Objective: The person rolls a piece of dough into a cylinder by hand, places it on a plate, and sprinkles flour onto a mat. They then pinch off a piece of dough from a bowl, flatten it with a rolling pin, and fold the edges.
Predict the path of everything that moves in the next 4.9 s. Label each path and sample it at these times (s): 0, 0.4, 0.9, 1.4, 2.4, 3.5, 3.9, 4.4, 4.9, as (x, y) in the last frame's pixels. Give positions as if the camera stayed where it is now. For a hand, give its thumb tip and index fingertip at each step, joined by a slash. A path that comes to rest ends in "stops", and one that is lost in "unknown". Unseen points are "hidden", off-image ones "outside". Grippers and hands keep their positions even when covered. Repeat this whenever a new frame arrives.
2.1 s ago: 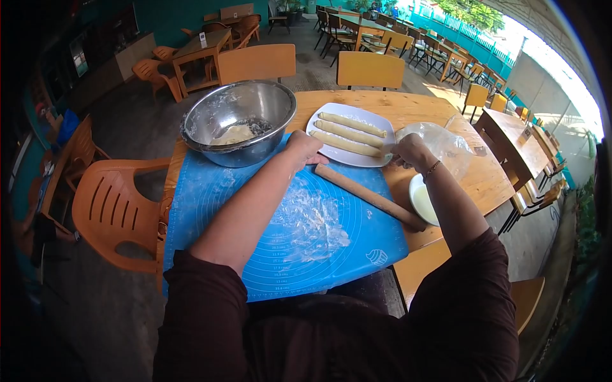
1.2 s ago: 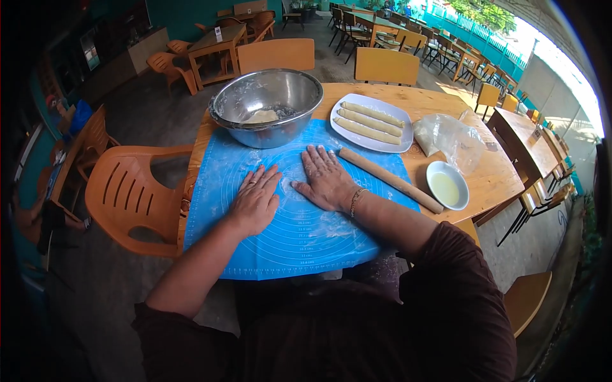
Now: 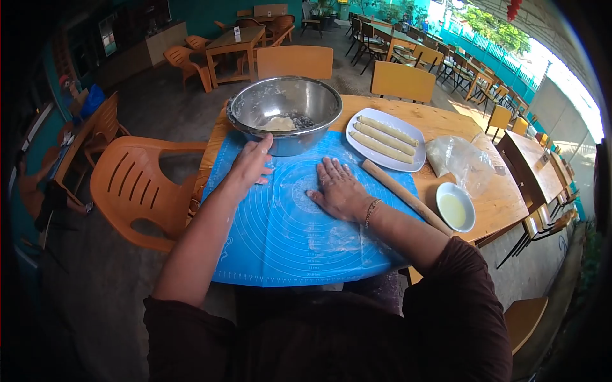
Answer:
small dough piece: hidden hidden hidden hidden hidden (286, 119) (287, 121) (305, 125) (326, 80)
large dough lump: (278, 124) (278, 124) (272, 128) (272, 128) (274, 129) (267, 128) (276, 130) hidden hidden
left hand: (269, 132)/(264, 144) (266, 128)/(266, 127) (280, 152)/(259, 137) (283, 154)/(260, 138) (288, 146)/(264, 135) (289, 138)/(252, 129) (293, 134)/(231, 108) (304, 138)/(296, 106) (297, 135)/(288, 126)
right hand: (310, 191)/(320, 164) (353, 185)/(352, 177) (290, 140)/(301, 124) (289, 145)/(296, 137) (292, 146)/(302, 141) (281, 128)/(279, 126) (288, 131)/(288, 124) (296, 124)/(291, 118) (324, 95)/(319, 88)

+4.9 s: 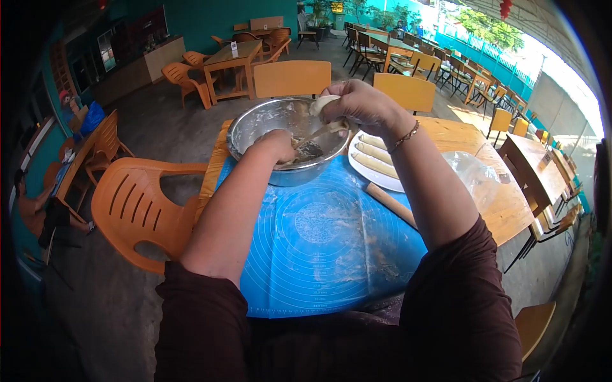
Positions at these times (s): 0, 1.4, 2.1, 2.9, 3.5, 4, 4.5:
small dough piece: (324, 105) hidden (331, 199) (320, 206) (324, 208) (326, 203) (323, 200)
left hand: (297, 159)/(288, 149) (310, 177)/(324, 175) (313, 180)/(318, 172) (287, 174)/(327, 186) (314, 183)/(335, 190) (306, 178)/(336, 187) (309, 182)/(340, 188)
right hand: (324, 122)/(318, 114) (317, 193)/(316, 167) (321, 190)/(314, 192) (314, 212)/(316, 186) (318, 211)/(321, 201) (316, 199)/(317, 201) (326, 195)/(317, 183)

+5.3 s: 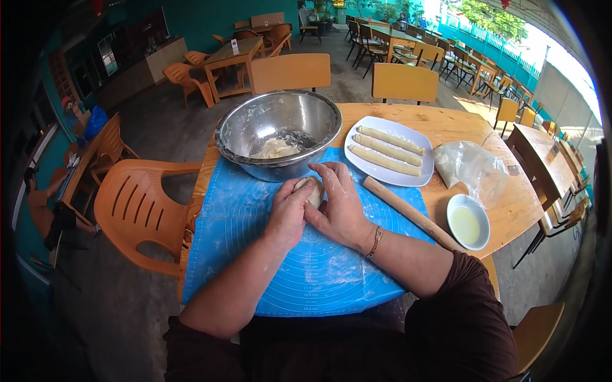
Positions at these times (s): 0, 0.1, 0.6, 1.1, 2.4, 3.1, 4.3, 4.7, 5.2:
wooden rolling pin: (414, 216) (414, 216) (414, 216) (414, 216) (414, 216) (414, 216) (400, 209) (350, 235) (337, 245)
small dough piece: (310, 192) (311, 195) (313, 197) hidden hidden hidden (326, 263) (318, 256) (320, 252)
left hand: (308, 180)/(315, 178) (303, 180)/(311, 178) (319, 182)/(316, 190) (289, 172)/(314, 181) (289, 179)/(298, 169) (312, 173)/(338, 177) (337, 231)/(317, 227) (269, 191)/(273, 187) (307, 230)/(291, 205)
right hand: (306, 205)/(315, 163) (304, 210)/(309, 164) (312, 201)/(313, 179) (303, 186)/(309, 203) (299, 197)/(300, 205) (310, 194)/(311, 172) (412, 221)/(404, 203) (354, 249)/(354, 232) (335, 241)/(344, 213)

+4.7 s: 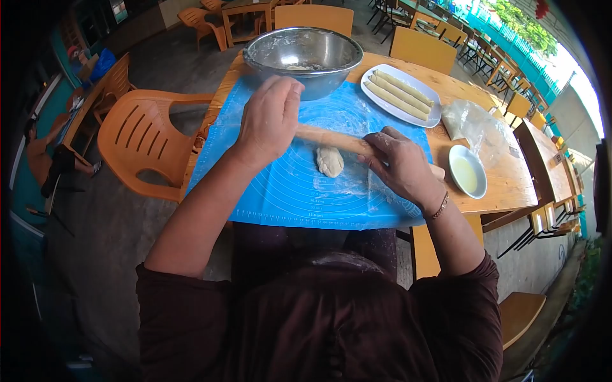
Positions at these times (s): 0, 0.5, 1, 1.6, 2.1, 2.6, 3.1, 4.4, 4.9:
wooden rolling pin: (361, 148) (347, 160) (338, 149) (335, 148) (337, 159) (336, 168) (336, 178) (338, 180) (332, 169)
small dough piece: (330, 161) (331, 161) (329, 153) (325, 151) (325, 156) (324, 162) (323, 166) (324, 172) (323, 172)
left hand: (298, 85)/(299, 89) (322, 140)/(307, 120) (302, 127)/(284, 105) (306, 119)/(282, 105) (308, 134)/(285, 116) (304, 155)/(286, 125) (301, 178)/(290, 141) (296, 190)/(306, 174) (309, 172)/(287, 140)
right hand: (366, 158)/(367, 143) (348, 148)/(358, 129) (339, 128)/(352, 106) (335, 125)/(354, 102) (338, 142)/(355, 115) (338, 167)/(354, 128) (344, 194)/(354, 150) (386, 185)/(375, 166) (354, 148)/(356, 120)

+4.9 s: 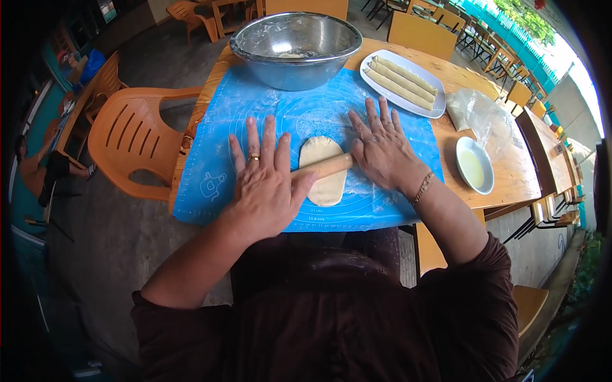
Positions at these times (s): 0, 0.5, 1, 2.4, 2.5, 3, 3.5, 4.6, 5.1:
wooden rolling pin: (332, 166) (314, 145) (310, 133) (322, 178) (321, 167) (314, 140) (317, 131) (313, 151) (316, 127)
small dough piece: (322, 171) (320, 167) (316, 160) (318, 174) (317, 173) (315, 166) (314, 163) (313, 172) (312, 157)
left hand: (306, 172)/(281, 137) (264, 128)/(248, 115) (253, 105)/(243, 92) (295, 186)/(264, 143) (296, 160)/(262, 124) (269, 114)/(251, 92) (261, 94)/(246, 80) (274, 128)/(255, 116) (263, 98)/(253, 90)
right hand: (356, 143)/(357, 111) (333, 113)/(348, 94) (339, 99)/(344, 89) (338, 182)/(359, 136) (334, 158)/(354, 121) (332, 116)/(348, 99) (336, 97)/(345, 95) (340, 114)/(356, 95) (342, 157)/(338, 125)

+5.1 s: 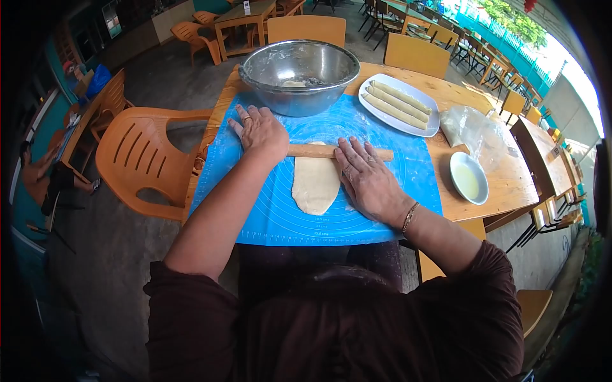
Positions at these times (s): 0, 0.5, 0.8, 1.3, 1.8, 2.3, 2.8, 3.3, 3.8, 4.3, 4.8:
wooden rolling pin: (319, 151) (322, 147) (322, 145) (327, 141) (336, 124) (303, 140) (321, 124) (376, 126) (367, 148) (354, 156) (357, 156)
small dough piece: (317, 179) (322, 178) (318, 177) (320, 174) (320, 174) (323, 177) (326, 175) (338, 161) (333, 165) (334, 167) (338, 168)
left hand: (270, 124)/(260, 116) (321, 168)/(297, 131) (325, 145)/(295, 129) (309, 136)/(294, 130) (306, 232)/(296, 204) (318, 182)/(296, 163) (320, 180)/(302, 164) (321, 136)/(317, 129) (322, 171)/(306, 136) (309, 124)/(310, 115) (342, 142)/(330, 127)
right hand: (344, 177)/(340, 148) (340, 163)/(341, 142) (339, 144)/(343, 145) (341, 141)/(339, 136) (343, 144)/(348, 138) (317, 149)/(307, 136) (331, 152)/(334, 141) (371, 157)/(382, 158) (374, 174)/(380, 167) (364, 168)/(361, 152) (366, 131)/(373, 142)

